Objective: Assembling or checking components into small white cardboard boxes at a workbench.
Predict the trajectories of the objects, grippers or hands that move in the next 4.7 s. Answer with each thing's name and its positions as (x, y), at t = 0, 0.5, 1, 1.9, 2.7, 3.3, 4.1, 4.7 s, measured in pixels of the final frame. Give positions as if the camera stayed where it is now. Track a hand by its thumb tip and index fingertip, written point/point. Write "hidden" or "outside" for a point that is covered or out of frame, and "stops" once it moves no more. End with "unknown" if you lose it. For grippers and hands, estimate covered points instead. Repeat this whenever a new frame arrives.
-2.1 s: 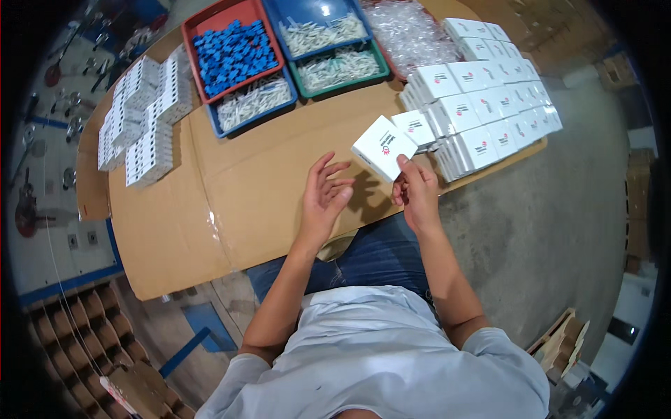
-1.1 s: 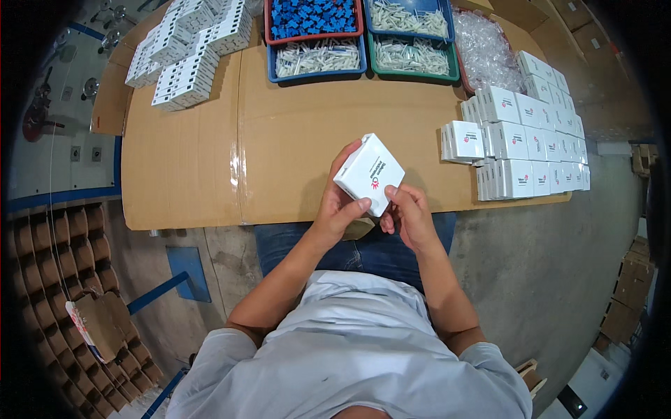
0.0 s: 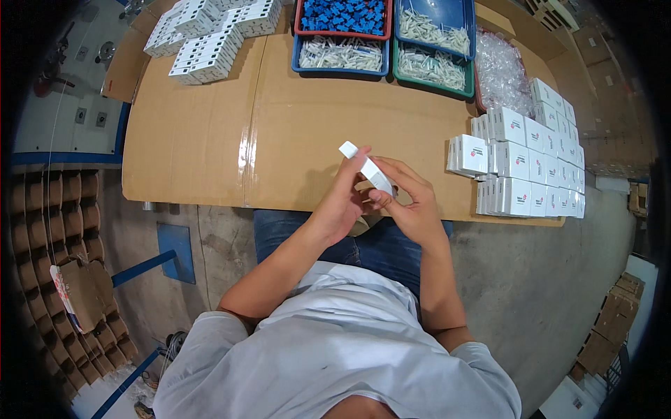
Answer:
small white cardboard box with logo: (368, 170) (371, 172) (371, 180) (373, 182) (375, 182) (376, 182) (357, 184) (378, 174)
left hand: (349, 149)/(372, 155) (370, 161)/(385, 166) (363, 165)/(385, 174) (362, 171)/(386, 171) (365, 174)/(388, 173) (366, 175)/(387, 173) (349, 185)/(349, 152) (363, 166)/(372, 155)
right hand: (373, 195)/(373, 160) (375, 196)/(375, 153) (360, 205)/(370, 151) (366, 209)/(369, 163) unknown

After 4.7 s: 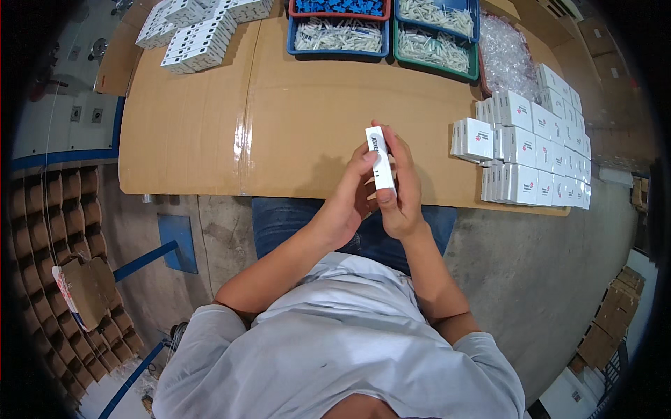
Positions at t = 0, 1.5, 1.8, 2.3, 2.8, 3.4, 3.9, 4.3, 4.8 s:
small white cardboard box with logo: (380, 159) (378, 163) (378, 162) (374, 163) (370, 159) (353, 174) (359, 180) (352, 179) (371, 171)
left hand: (363, 150)/(373, 138) (373, 160)/(392, 167) (375, 167)/(387, 154) (369, 162)/(387, 169) (361, 158)/(383, 164) (339, 169)/(352, 131) (335, 148)/(354, 133) (328, 155)/(353, 142) (363, 161)/(372, 148)
right hand: (385, 195)/(381, 133) (384, 200)/(369, 151) (387, 198)/(370, 152) (384, 193)/(368, 153) (375, 189)/(367, 141) (367, 226)/(361, 134) (404, 198)/(374, 139) (354, 223)/(354, 168) (371, 212)/(379, 157)

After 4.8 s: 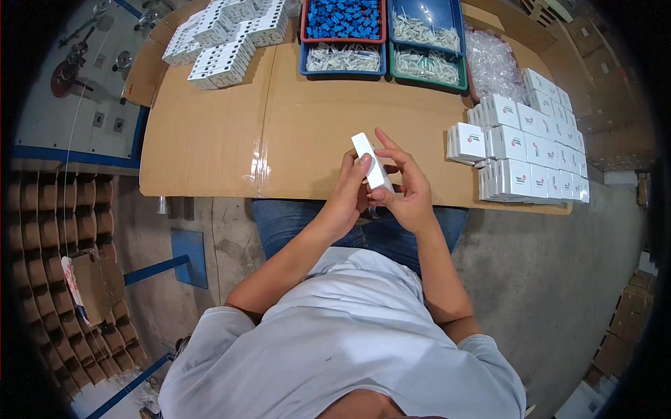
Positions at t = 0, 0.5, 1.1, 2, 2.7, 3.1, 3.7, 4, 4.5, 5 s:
small white cardboard box with logo: (371, 163) (365, 151) (369, 149) (374, 151) (373, 153) (372, 155) (370, 157) (368, 158) (367, 157) (376, 162)
left hand: (364, 154)/(372, 148) (365, 151)/(368, 142) (370, 148)/(373, 138) (373, 153)/(375, 142) (370, 155)/(379, 146) (372, 159)/(378, 147) (368, 163)/(378, 154) (363, 159)/(379, 155) (360, 159)/(375, 154) (390, 194)/(363, 130)
right hand: (371, 195)/(377, 151) (362, 178)/(371, 129) (364, 179)/(369, 131) (367, 186)/(373, 130) (365, 187)/(373, 134) (366, 182)/(370, 139) (366, 180)/(366, 144) (368, 180)/(365, 145) (367, 179)/(364, 142) (382, 164)/(373, 133)

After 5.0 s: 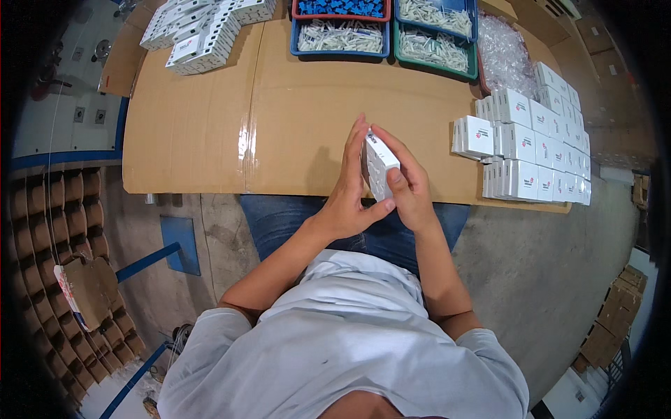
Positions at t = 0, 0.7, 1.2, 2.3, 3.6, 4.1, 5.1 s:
small white cardboard box with logo: (381, 163) (384, 162) (383, 160) (381, 160) (362, 155) (365, 154) (381, 155)
left hand: (394, 199)/(365, 126) (376, 157)/(394, 153) (377, 161)/(394, 153) (376, 163)/(392, 151) (329, 125)/(376, 135) (335, 128)/(383, 146) (375, 172)/(373, 124)
right hand: (389, 171)/(377, 128) (378, 193)/(376, 144) (381, 193)/(376, 146) (385, 190)/(376, 148) (358, 185)/(365, 140) (365, 174)/(364, 140) (377, 188)/(387, 138)

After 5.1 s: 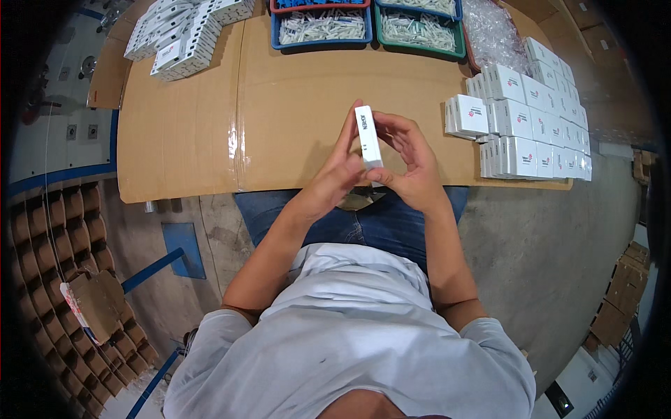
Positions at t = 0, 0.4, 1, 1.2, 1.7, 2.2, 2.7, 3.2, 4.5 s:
small white cardboard box with logo: (369, 140) (373, 144) (369, 143) (371, 144) (371, 146) (370, 141) (362, 148) stops
left hand: (363, 158)/(359, 110) (362, 131)/(387, 141) (364, 137)/(379, 134) (368, 140)/(378, 129) (364, 144)/(385, 139) (357, 134)/(385, 140) (319, 116)/(372, 121) (341, 120)/(381, 126) (348, 139)/(378, 139)
right hand: (368, 174)/(374, 122) (363, 174)/(368, 124) (360, 187)/(364, 125) (370, 185)/(364, 126) (374, 178)/(363, 131) (371, 173)/(368, 116) (351, 190)/(362, 121) (350, 196)/(355, 124) (369, 186)/(363, 123)

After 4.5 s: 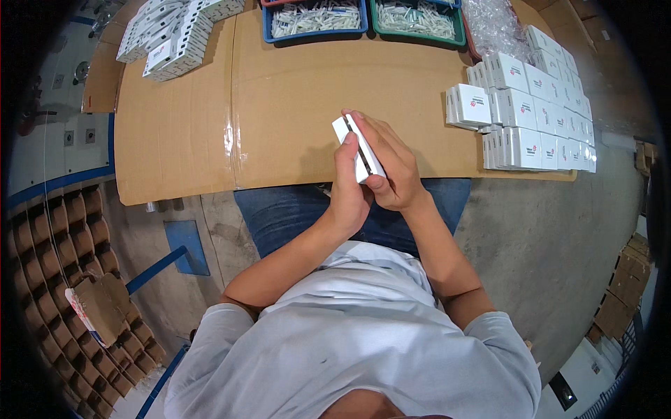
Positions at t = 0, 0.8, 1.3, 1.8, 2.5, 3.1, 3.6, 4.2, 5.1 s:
small white cardboard box with logo: (359, 147) (359, 146) (353, 134) (344, 126) (354, 131) (358, 133) (359, 132) (356, 134) (357, 139)
left hand: (344, 134)/(376, 132) (351, 132)/(377, 131) (337, 123)/(360, 115) (313, 114)/(354, 116) (359, 136)/(337, 108) (363, 136)/(343, 110) (381, 163)/(332, 97) (360, 150)/(339, 92) (367, 141)/(344, 101)
right hand: (366, 183)/(358, 116) (395, 174)/(358, 112) (416, 128)/(378, 111) (394, 129)/(371, 118) (384, 144)/(373, 115) (390, 136)/(372, 119) (394, 144)/(374, 105) (362, 164)/(363, 107) (370, 149)/(362, 114)

